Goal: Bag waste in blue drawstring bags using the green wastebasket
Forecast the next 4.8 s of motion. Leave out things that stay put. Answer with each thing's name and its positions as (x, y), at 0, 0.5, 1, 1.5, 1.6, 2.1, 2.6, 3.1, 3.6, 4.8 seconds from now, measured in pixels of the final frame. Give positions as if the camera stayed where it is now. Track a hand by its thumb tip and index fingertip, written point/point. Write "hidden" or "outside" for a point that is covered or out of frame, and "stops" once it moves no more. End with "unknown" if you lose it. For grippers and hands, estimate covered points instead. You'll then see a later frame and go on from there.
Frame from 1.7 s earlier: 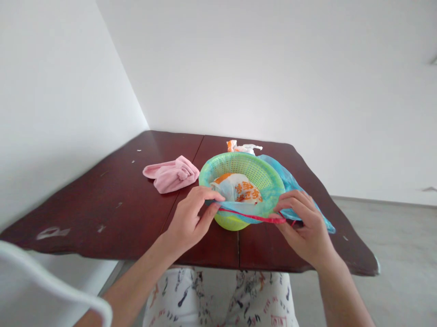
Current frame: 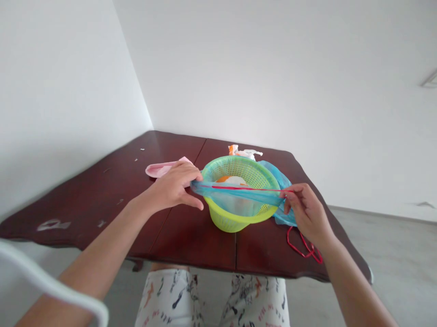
blue drawstring bag with waste: (239, 192) (238, 190) (241, 183) (238, 186) (240, 186) (239, 183) (243, 188) (241, 192) (247, 182) (244, 164)
left hand: (204, 214)/(197, 187) (200, 187)/(192, 177) (198, 152)/(201, 155) (211, 153)/(210, 160) (216, 158)/(215, 160) (216, 144)/(215, 143) (207, 168)/(207, 169) (255, 175)/(253, 176) (256, 153)/(235, 153) (222, 72)/(204, 58)
right hand: (288, 194)/(284, 195) (283, 189)/(281, 191) (293, 169)/(290, 166) (278, 186)/(273, 184) (280, 184)/(274, 184) (283, 190)/(281, 189) (298, 199)/(301, 204) (295, 233)/(297, 242) (328, 201)/(320, 202) (344, 137)/(324, 147)

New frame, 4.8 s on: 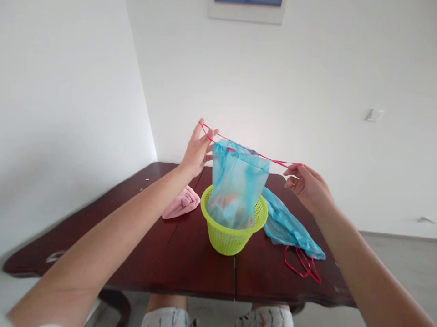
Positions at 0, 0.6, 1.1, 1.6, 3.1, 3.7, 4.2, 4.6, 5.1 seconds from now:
blue drawstring bag with waste: (236, 186) (239, 189) (241, 189) (241, 198) (236, 209) (243, 212) (254, 192) (243, 204) (231, 204)
left hand: (216, 130)/(204, 118) (210, 134)/(196, 112) (213, 130)/(216, 125) (247, 122)/(255, 104) (246, 145)/(254, 159) (263, 188)/(285, 176) (270, 231)/(275, 234) (243, 195)/(238, 190) (222, 184)/(224, 178)
right hand: (297, 163)/(289, 170) (308, 157)/(301, 162) (319, 153)/(298, 155) (278, 131)/(279, 141) (255, 194)/(252, 194) (260, 176)/(248, 174) (268, 160)/(265, 168) (266, 164)/(260, 171) (255, 197)/(242, 198)

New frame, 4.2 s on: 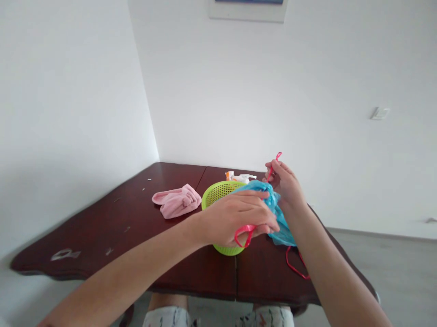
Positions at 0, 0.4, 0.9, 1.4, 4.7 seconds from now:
blue drawstring bag with waste: (255, 193) (244, 205) (232, 205) (242, 199) (235, 177)
left hand: (270, 234)/(275, 236) (243, 197)/(239, 191) (223, 185)/(225, 179) (243, 212)/(249, 200) (195, 202)/(195, 201)
right hand: (269, 161)/(266, 168) (266, 165)/(261, 172) (256, 199)/(243, 199) (242, 202)/(241, 197) (259, 180)/(265, 174)

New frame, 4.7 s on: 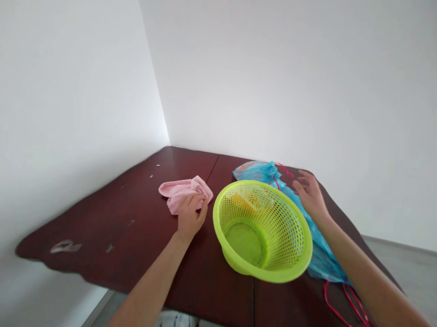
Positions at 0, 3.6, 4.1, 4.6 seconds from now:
pink cloth: (186, 193) hidden hidden (274, 248)
left hand: (206, 200)/(206, 199) (264, 276)/(232, 227) (259, 273)/(230, 226) (261, 270)/(230, 220)

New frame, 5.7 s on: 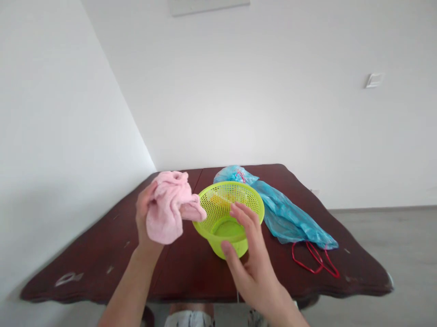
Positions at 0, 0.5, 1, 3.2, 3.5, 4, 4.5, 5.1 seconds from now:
empty blue drawstring bag: (290, 218) (290, 218) (290, 218) (244, 313) outside outside (237, 326) outside
pink cloth: hidden hidden (171, 204) (164, 215) stops
right hand: (228, 245)/(232, 212) (275, 262)/(270, 253) (279, 251)/(277, 240) (282, 287)/(283, 290) (290, 324)/(292, 326) (283, 298)/(285, 297) (276, 276)/(281, 290) (247, 272)/(249, 289)

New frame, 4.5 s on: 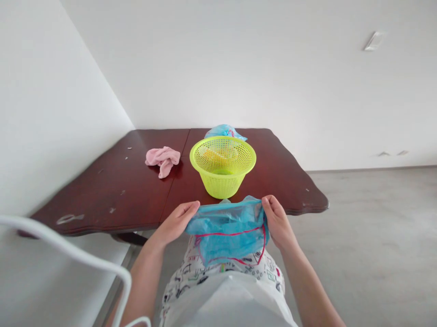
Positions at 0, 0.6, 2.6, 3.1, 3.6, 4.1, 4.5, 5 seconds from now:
empty blue drawstring bag: (229, 232) (228, 234) (187, 97) (237, 98) (239, 143) (225, 148) (228, 149) (226, 155)
left hand: (203, 203)/(197, 214) (202, 218)/(199, 206) outside (184, 80)/(192, 82) (185, 100)/(190, 101) (195, 121)/(199, 119) (198, 125)/(200, 120) (209, 126)/(206, 129)
right hand: (262, 196)/(262, 207) (244, 191)/(242, 205) (276, 43)/(279, 32) (275, 98)/(279, 98) unknown

